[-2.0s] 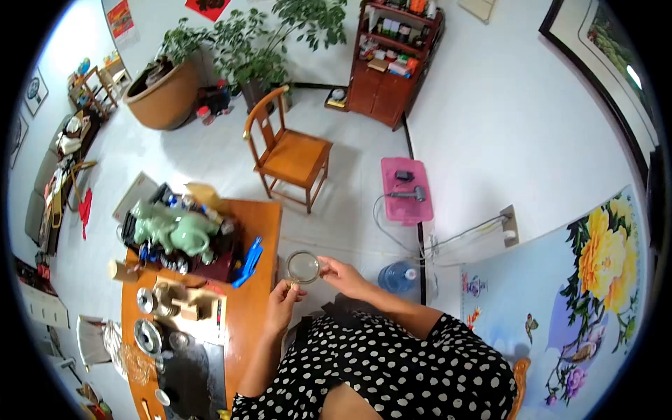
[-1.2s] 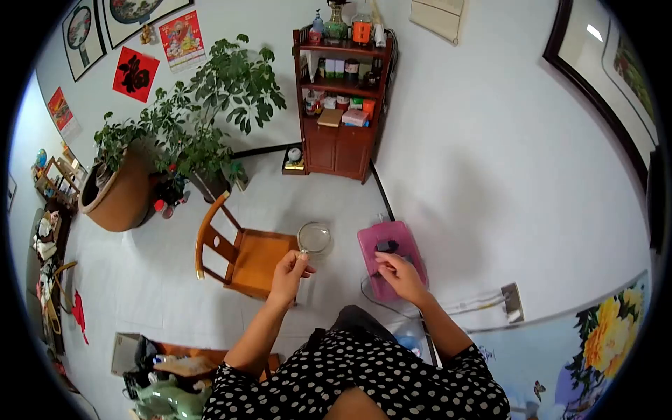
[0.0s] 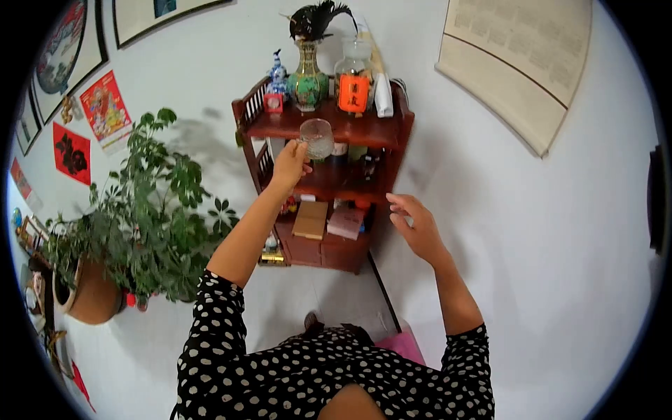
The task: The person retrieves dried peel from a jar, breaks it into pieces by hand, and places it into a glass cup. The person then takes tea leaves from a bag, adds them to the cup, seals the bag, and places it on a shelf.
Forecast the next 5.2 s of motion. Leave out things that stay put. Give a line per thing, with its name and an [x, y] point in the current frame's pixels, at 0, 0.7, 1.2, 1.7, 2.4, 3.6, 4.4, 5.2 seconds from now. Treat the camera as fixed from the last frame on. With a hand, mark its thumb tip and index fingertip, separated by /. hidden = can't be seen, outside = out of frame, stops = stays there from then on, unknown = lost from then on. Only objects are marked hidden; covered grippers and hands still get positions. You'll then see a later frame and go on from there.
clear glass cup with handle: [316, 139] [325, 115] stops
glass jar lid: [357, 47] [348, 36] [351, 40] [351, 39] [372, 23] [425, 49] [412, 55] [411, 62]
left hand: [305, 144]/[307, 153] [315, 113]/[309, 119] [355, 64]/[338, 52] [363, 63]/[345, 50] [352, 51]/[341, 40] [357, 64]/[358, 70] stops
right hand: [395, 216]/[391, 197] [355, 50]/[364, 39] [339, 50]/[351, 34] [342, 49]/[349, 37] [362, 29]/[378, 18] [420, 55]/[428, 50] [408, 63]/[414, 56] [406, 72]/[412, 63]

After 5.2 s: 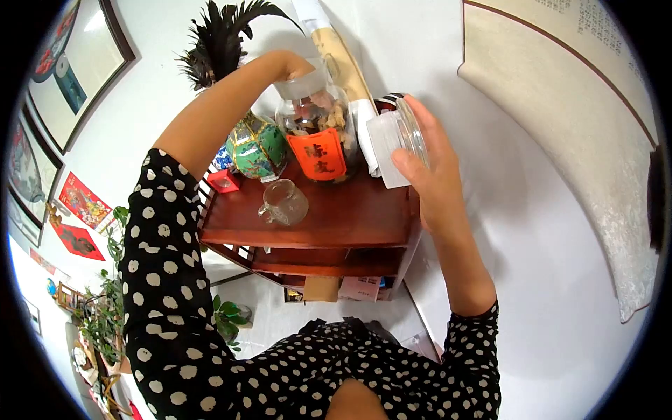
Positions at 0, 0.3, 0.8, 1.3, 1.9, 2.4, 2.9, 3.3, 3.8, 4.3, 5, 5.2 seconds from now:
glass jar lid: [398, 143] [393, 151] [374, 172] [375, 170] [365, 159] [279, 46] [275, 63] [247, 88] stops
piece of dried peel: hidden hidden hidden hidden [305, 66] [238, 112] [233, 157] [241, 163] [257, 177] [263, 175] [260, 175] [257, 175]
left hand: [318, 101]/[326, 106] [316, 96]/[323, 102] [320, 98]/[323, 104] [319, 94]/[320, 101] [304, 64]/[303, 66] [233, 116]/[234, 111] [230, 161]/[226, 157] [237, 166]/[232, 151] [258, 182]/[260, 175] [262, 179]/[264, 174] [251, 165]/[255, 170] [249, 165]/[253, 169]
right hand: [392, 153]/[409, 101] [387, 168]/[403, 114] [366, 197]/[381, 133] [368, 195]/[382, 133] [360, 179]/[377, 118] [265, 64]/[282, 23] [269, 86]/[269, 51] [235, 113]/[243, 77] [256, 184]/[273, 185] [269, 172]/[272, 186] [263, 169]/[266, 182] [256, 178]/[267, 181]

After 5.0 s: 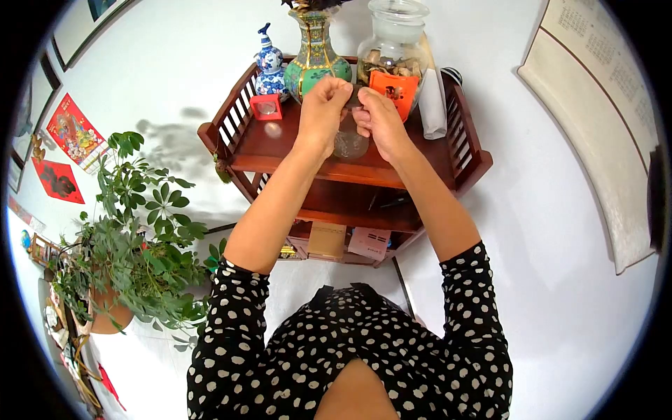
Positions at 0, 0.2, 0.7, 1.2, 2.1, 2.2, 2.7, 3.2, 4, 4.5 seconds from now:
piece of dried peel: [354, 97] [349, 97] [332, 92] [346, 103] [341, 104] [340, 102] [349, 106] [347, 96] [344, 107] [344, 113]
left hand: [347, 85]/[350, 90] [341, 85]/[343, 90] [332, 90]/[331, 84] [345, 103]/[348, 104] [331, 110]/[331, 100] [336, 109]/[334, 105] [347, 100]/[342, 104] [345, 92]/[344, 104] [344, 108]/[330, 124] [343, 117]/[333, 117]
right hand: [361, 91]/[358, 104] [351, 98]/[358, 105] [351, 118]/[355, 114] [345, 95]/[356, 104] [347, 104]/[353, 104] [344, 99]/[351, 104] [350, 90]/[346, 109] [348, 86]/[347, 103] [346, 100]/[354, 121] [351, 108]/[363, 115]

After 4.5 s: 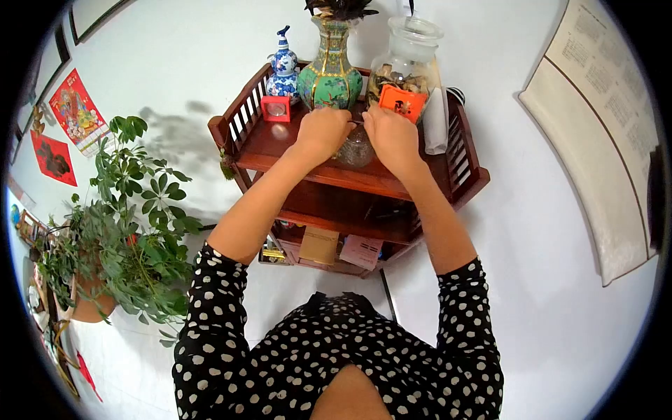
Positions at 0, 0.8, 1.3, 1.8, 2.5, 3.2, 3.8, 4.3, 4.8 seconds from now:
clear glass cup with handle: [355, 148] [351, 141] [304, 178] [295, 224] [245, 290] outside hidden hidden hidden
white tea pouch: hidden hidden [274, 174] [268, 185] [260, 299] outside outside hidden hidden
left hand: [354, 125]/[344, 124] [304, 162]/[304, 174] [283, 170]/[271, 167] [267, 178]/[267, 189] [263, 311]/[266, 312] outside outside unknown
right hand: [364, 117]/[374, 125] [352, 151]/[362, 142] [312, 202]/[324, 188] [303, 248]/[313, 236] [270, 297]/[266, 287] outside unknown

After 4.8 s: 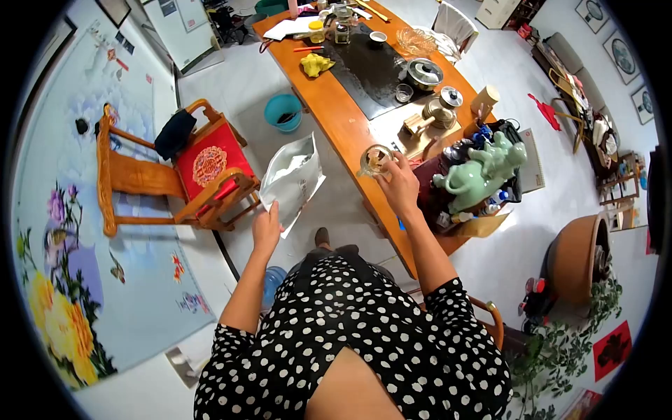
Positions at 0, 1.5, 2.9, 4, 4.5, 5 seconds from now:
clear glass cup with handle: [376, 162] [359, 92] stops
white tea pouch: [293, 181] [342, 63] [307, 38] [312, 51] [310, 56] [316, 47]
left hand: [276, 206]/[278, 222] [309, 69]/[320, 59] [291, 44]/[300, 37] [299, 57]/[310, 51] [299, 60]/[311, 54] [302, 46]/[314, 39]
right hand: [378, 178]/[386, 171] [358, 72]/[364, 66] [305, 36]/[312, 36] [303, 49]/[306, 45] [315, 54]/[316, 55] [315, 56]/[324, 50]

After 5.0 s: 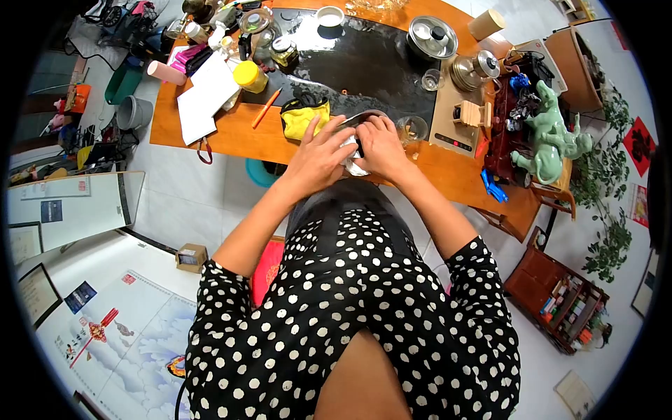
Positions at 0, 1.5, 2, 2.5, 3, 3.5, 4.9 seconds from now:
white tea pouch: [356, 145] [349, 161] [343, 153] [338, 151] [343, 153] [336, 151] [332, 160]
left hand: [339, 164]/[355, 144] [330, 168]/[331, 165] [321, 161]/[319, 131] [326, 162]/[303, 129] [323, 155]/[298, 140] [302, 140]/[314, 141] [296, 128]/[320, 129]
right hand: [357, 153]/[361, 134] [359, 159]/[361, 157] [345, 149]/[346, 145] [342, 149]/[342, 141] [354, 133]/[355, 127] [348, 145]/[345, 131] [335, 154]/[326, 131]

